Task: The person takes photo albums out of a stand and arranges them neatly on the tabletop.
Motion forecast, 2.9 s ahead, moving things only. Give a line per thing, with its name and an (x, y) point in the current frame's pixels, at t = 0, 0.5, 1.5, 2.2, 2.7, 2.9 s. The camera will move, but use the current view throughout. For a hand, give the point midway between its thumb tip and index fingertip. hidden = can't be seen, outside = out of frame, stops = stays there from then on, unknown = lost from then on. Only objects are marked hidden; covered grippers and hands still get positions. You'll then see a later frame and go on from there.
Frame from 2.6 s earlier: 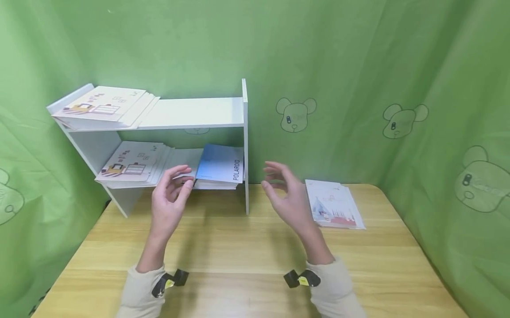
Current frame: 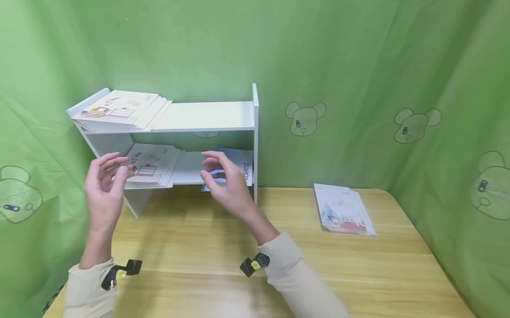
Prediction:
left hand: (137, 160) (126, 156) (108, 141) (98, 132) (96, 127) (95, 126)
right hand: (215, 164) (203, 159) (182, 145) (171, 137) (165, 132) (163, 131)

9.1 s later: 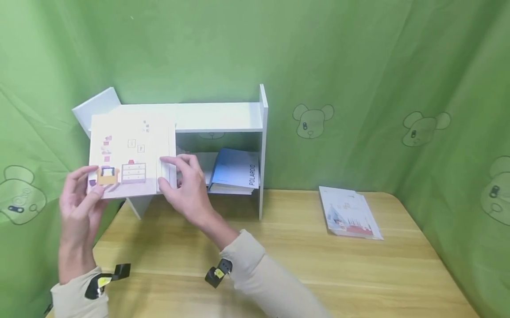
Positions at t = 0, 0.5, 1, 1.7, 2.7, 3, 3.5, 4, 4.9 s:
stack of white photo albums with furniture illustration: (132, 153) (137, 160) (138, 164) (146, 169) (157, 173) (160, 173) (167, 173) (174, 172) (189, 174)
left hand: (114, 178) (122, 182) (122, 187) (130, 190) (140, 195) (143, 195) (150, 194) (159, 194) (174, 195)
right hand: (176, 170) (180, 175) (181, 180) (190, 184) (199, 191) (201, 192) (208, 191) (214, 191) (228, 194)

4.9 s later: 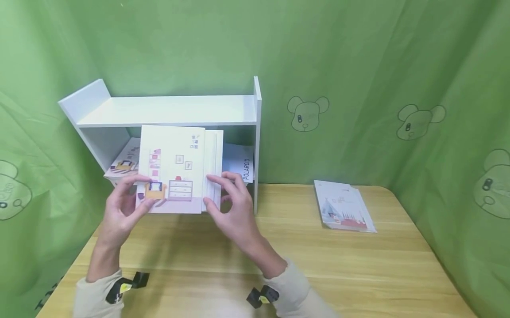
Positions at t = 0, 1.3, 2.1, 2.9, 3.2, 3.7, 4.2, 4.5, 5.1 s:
stack of white photo albums with furniture illustration: (180, 169) (205, 173) (221, 175) (239, 175) (243, 175) (252, 174) (263, 173) (270, 172) (279, 172)
left hand: (166, 190) (190, 194) (208, 196) (226, 196) (230, 195) (240, 194) (251, 193) (257, 192) (267, 193)
right hand: (220, 189) (244, 194) (261, 195) (278, 195) (281, 195) (291, 194) (302, 192) (309, 191) (320, 191)

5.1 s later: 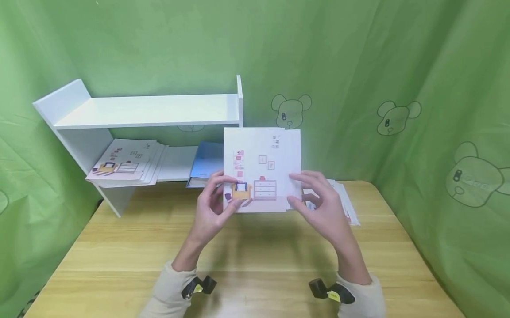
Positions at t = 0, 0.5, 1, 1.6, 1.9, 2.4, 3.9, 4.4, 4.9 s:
stack of white photo albums with furniture illustration: (262, 170) (271, 169) (280, 167) (280, 168) (280, 170) (280, 171) stops
left hand: (251, 191) (260, 189) (268, 187) stops
right hand: (302, 187) (310, 186) (317, 185) stops

